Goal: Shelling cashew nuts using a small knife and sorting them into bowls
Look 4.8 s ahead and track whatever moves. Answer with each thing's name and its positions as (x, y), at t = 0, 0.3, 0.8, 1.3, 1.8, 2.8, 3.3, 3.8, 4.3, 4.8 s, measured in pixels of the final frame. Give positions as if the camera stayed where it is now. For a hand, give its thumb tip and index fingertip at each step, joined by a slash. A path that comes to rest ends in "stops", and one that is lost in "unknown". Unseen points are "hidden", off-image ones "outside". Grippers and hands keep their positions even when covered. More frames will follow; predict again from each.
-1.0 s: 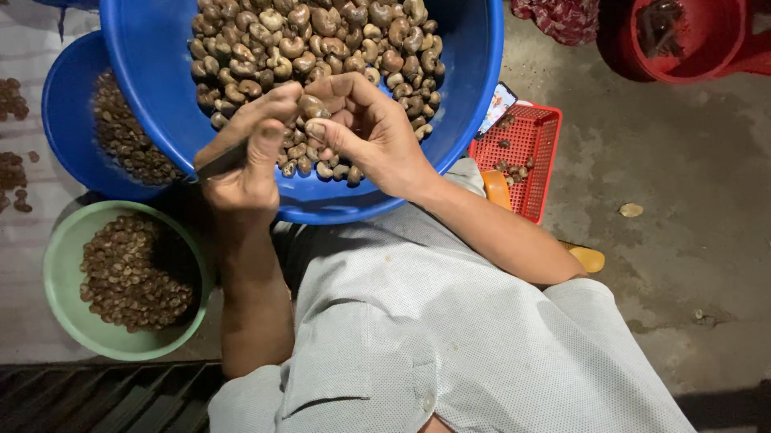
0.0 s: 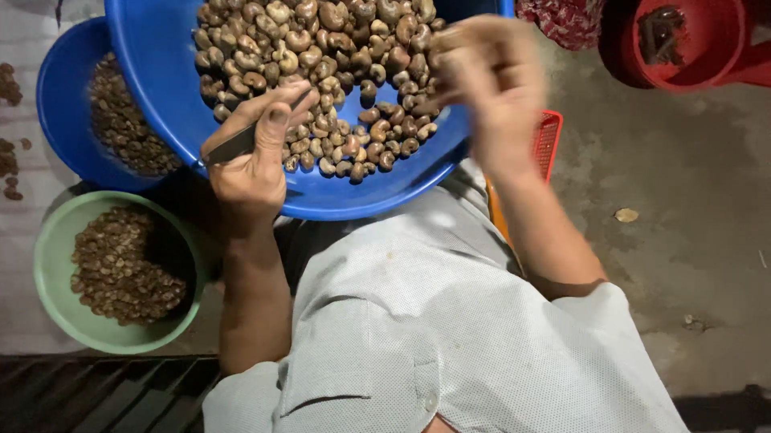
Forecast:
small knife: (239, 142) (246, 138) (255, 137) (246, 135) (243, 136) (258, 148) (262, 151) (249, 151) stops
pale brown cashew nut: hidden hidden hidden hidden hidden (333, 92) (329, 97) (331, 103) stops
left hand: (283, 109)/(300, 91) (292, 105)/(306, 92) (297, 105)/(311, 88) (287, 102)/(296, 82) (279, 103)/(293, 83) (313, 124)/(324, 98) (316, 125)/(327, 103) (304, 126)/(319, 103) stops
right hand: (450, 55)/(459, 37) (550, 94)/(557, 95) (544, 134)/(546, 135) (406, 34)/(397, 27) (351, 98)/(324, 69) (340, 114)/(336, 70) (338, 120)/(336, 83) (338, 121)/(333, 85) (341, 125)/(331, 92) (341, 117)/(333, 94)

